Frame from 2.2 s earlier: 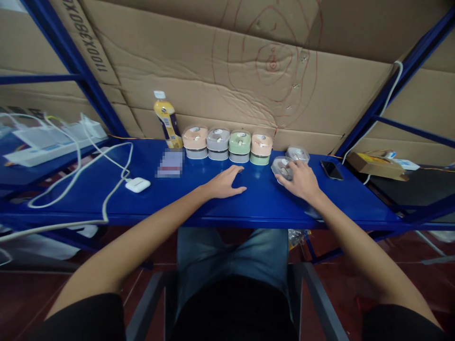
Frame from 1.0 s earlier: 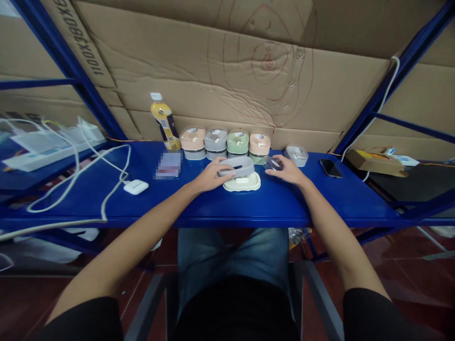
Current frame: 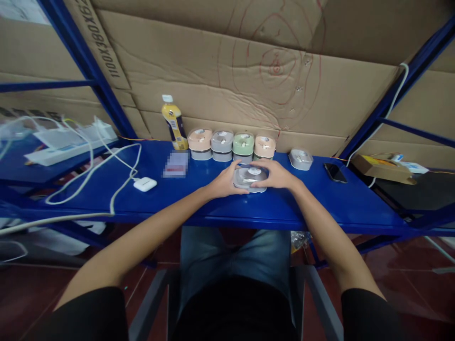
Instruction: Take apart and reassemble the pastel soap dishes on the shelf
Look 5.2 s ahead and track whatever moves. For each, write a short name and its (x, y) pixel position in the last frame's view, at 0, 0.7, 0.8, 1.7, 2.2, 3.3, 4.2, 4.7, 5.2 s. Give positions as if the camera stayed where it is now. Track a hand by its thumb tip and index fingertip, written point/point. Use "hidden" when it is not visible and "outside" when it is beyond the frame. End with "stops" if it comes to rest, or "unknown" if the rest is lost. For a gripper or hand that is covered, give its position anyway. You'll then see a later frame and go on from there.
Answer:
grey soap dish: (249, 180) (278, 179) (284, 176) (282, 156) stops
peach soap dish: (264, 147) (264, 147) (264, 147) (265, 145) (250, 182) (234, 166) (246, 178) (247, 177) (250, 180)
clear soap dish lid: (253, 172) (280, 175) (285, 172) hidden hidden hidden hidden hidden hidden
clear soap dish lid: hidden hidden hidden hidden (251, 176) (278, 174) (248, 174) (248, 172) (251, 176)
left hand: (249, 194)/(244, 160) (245, 184)/(244, 166) (245, 185)/(245, 167) (244, 186)/(245, 169) (243, 191)/(244, 164) (230, 171)/(230, 170) (249, 192)/(244, 161) (248, 188)/(243, 161) (248, 194)/(244, 165)
right hand: (251, 188)/(247, 166) (279, 192)/(285, 172) (284, 186)/(292, 170) (259, 147)/(274, 142) (261, 193)/(255, 171) (273, 185)/(275, 166) (241, 189)/(239, 166) (241, 185)/(240, 165) (251, 197)/(245, 167)

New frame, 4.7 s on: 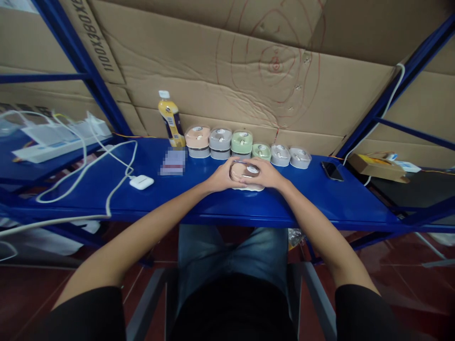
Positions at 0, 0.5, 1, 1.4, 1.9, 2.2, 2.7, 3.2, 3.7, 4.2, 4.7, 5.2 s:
peach soap dish: (246, 175) (248, 178) (303, 144) (301, 147) (305, 149) stops
green soap dish: (242, 142) (242, 142) (242, 142) (242, 142) (239, 142) (248, 137) (247, 174) (246, 179) (233, 165) (246, 175) (245, 175) (248, 178)
clear soap dish lid: (247, 170) (250, 174) (305, 140) hidden hidden hidden hidden hidden hidden hidden hidden hidden
clear soap dish lid: hidden hidden hidden hidden hidden hidden (247, 168) (271, 160) (276, 165) (270, 161) (246, 170) (249, 174)
left hand: (246, 187)/(242, 160) (246, 193)/(242, 163) (243, 184)/(241, 162) (244, 184)/(241, 163) (243, 185)/(241, 164) (241, 170)/(236, 157) (243, 185)/(240, 158) (246, 191)/(247, 176) (232, 172)/(227, 169) (243, 183)/(241, 164) (246, 190)/(240, 153) (246, 194)/(244, 160)
right hand: (240, 183)/(239, 163) (249, 196)/(244, 166) (295, 146)/(312, 140) (282, 141)/(294, 134) (243, 156)/(240, 138) (253, 147)/(255, 129) (253, 192)/(249, 162) (260, 164)/(262, 155) (267, 173)/(269, 161) (262, 170)/(261, 153) (241, 183)/(237, 164) (248, 196)/(242, 167)

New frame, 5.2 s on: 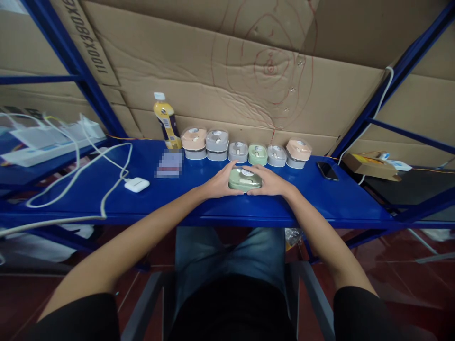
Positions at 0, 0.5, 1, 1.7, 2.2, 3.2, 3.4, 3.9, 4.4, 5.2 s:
green soap dish: (245, 179) (274, 144) (273, 145) (280, 148) stops
grey soap dish: (238, 152) (237, 151) (239, 156) (243, 176) (242, 172) (242, 176) (242, 176) (241, 176) (239, 175) (253, 142)
clear soap dish lid: hidden hidden hidden (243, 171) (271, 162) (243, 172) (243, 173) (242, 172) (240, 171) hidden
left hand: (243, 195)/(240, 161) (241, 174)/(243, 157) (244, 172)/(246, 158) (239, 191)/(238, 160) (234, 180)/(237, 175) (244, 190)/(236, 158) (243, 192)/(238, 160) (241, 190)/(236, 161) (241, 191)/(233, 160) (231, 154)/(227, 134)
right hand: (245, 196)/(239, 167) (268, 147)/(283, 136) (264, 141)/(275, 140) (237, 186)/(239, 162) (260, 166)/(263, 158) (237, 188)/(232, 165) (237, 188)/(232, 166) (237, 188)/(233, 165) (235, 188)/(230, 165) (248, 150)/(259, 136)

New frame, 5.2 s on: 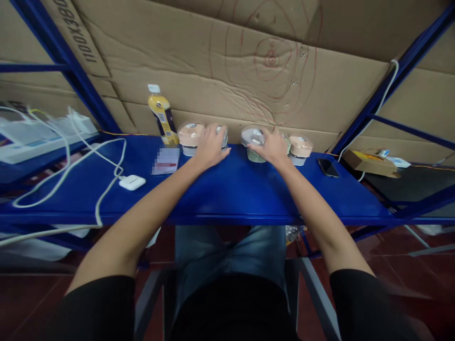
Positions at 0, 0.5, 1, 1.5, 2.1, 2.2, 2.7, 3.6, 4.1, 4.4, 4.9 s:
grey soap dish: (219, 136) (215, 138) (232, 133) (244, 176) (242, 170) (236, 165) (244, 171) (244, 177) (236, 169) (238, 153) (238, 149)
clear soap dish lid: hidden hidden hidden (245, 171) (275, 160) (273, 161) (270, 160) (244, 172) (235, 164) hidden hidden
left hand: (231, 151)/(227, 131) (237, 143)/(225, 129) (238, 148)/(235, 129) (243, 192)/(247, 161) (238, 179)/(239, 174) (234, 173)/(232, 170) (239, 180)/(239, 168) (242, 192)/(241, 159) (234, 181)/(226, 162) (240, 163)/(231, 149) (235, 164)/(225, 146)
right hand: (248, 147)/(260, 133) (244, 138)/(257, 135) (247, 141)/(251, 136) (240, 192)/(238, 161) (265, 164)/(266, 158) (265, 168)/(266, 159) (260, 172)/(259, 152) (238, 189)/(232, 167) (245, 174)/(247, 159) (255, 165)/(258, 160) (254, 164)/(256, 163)

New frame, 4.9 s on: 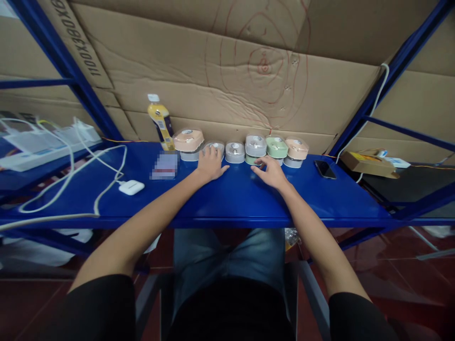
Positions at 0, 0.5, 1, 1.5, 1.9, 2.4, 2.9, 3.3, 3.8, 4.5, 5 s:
grey soap dish: (214, 151) (231, 182) (238, 183) (217, 169) (237, 180) (235, 179) (237, 184) (214, 180) (215, 153) stops
peach soap dish: (188, 140) (188, 140) (188, 140) (188, 140) (188, 140) (188, 140) (188, 140) (188, 140) (188, 140) (190, 134) (239, 180)
clear soap dish lid: hidden (233, 178) (269, 160) (264, 170) (247, 172) (238, 175) (240, 179) (215, 174) hidden hidden hidden
left hand: (232, 167)/(222, 150) (231, 197)/(226, 168) (237, 195)/(239, 183) (219, 174)/(215, 171) (236, 192)/(231, 165) (239, 194)/(229, 162) (238, 198)/(235, 169) (217, 194)/(202, 174) (226, 161)/(209, 150) (205, 131)/(182, 129) (240, 195)/(239, 162)
right hand: (250, 167)/(253, 166) (229, 201)/(227, 167) (256, 166)/(261, 151) (259, 177)/(261, 163) (244, 186)/(239, 162) (235, 190)/(227, 169) (235, 196)/(227, 174) (228, 185)/(228, 163) (233, 183)/(234, 171) (235, 178)/(236, 170) (234, 195)/(233, 164)

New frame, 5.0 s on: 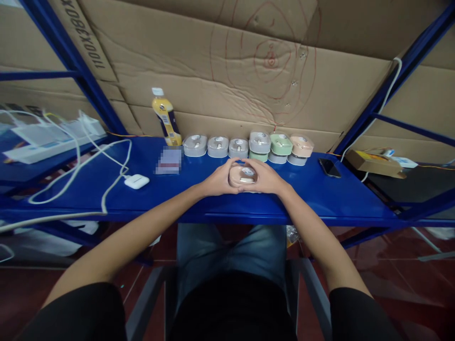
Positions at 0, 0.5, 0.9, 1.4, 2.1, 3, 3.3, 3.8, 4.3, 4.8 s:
peach soap dish: (243, 176) (245, 175) (223, 163) (244, 176) (244, 177) (241, 139) stops
grey soap dish: (195, 145) (195, 145) (195, 145) (195, 145) (195, 145) (195, 145) (195, 145) (201, 131) (244, 176) (245, 177)
clear soap dish lid: (244, 172) (277, 164) (274, 170) (250, 171) (245, 173) hidden hidden hidden hidden hidden
clear soap dish lid: (195, 141) (195, 141) (195, 141) (195, 141) (195, 141) (195, 141) (194, 136) (192, 128) (244, 172) (274, 161)
left hand: (244, 192)/(243, 159) (240, 185)/(244, 178) (222, 170)/(220, 167) (245, 188)/(241, 160) (244, 193)/(240, 159) (250, 139)/(232, 129) (219, 133)/(207, 128) (210, 131)/(185, 127) (239, 192)/(247, 159) (240, 188)/(247, 178)
right hand: (238, 191)/(237, 161) (266, 170)/(270, 159) (267, 180)/(269, 163) (244, 187)/(240, 162) (236, 190)/(232, 168) (274, 144)/(263, 150) (271, 144)/(260, 150) (268, 146)/(260, 151) (239, 194)/(237, 158) (263, 168)/(265, 154)

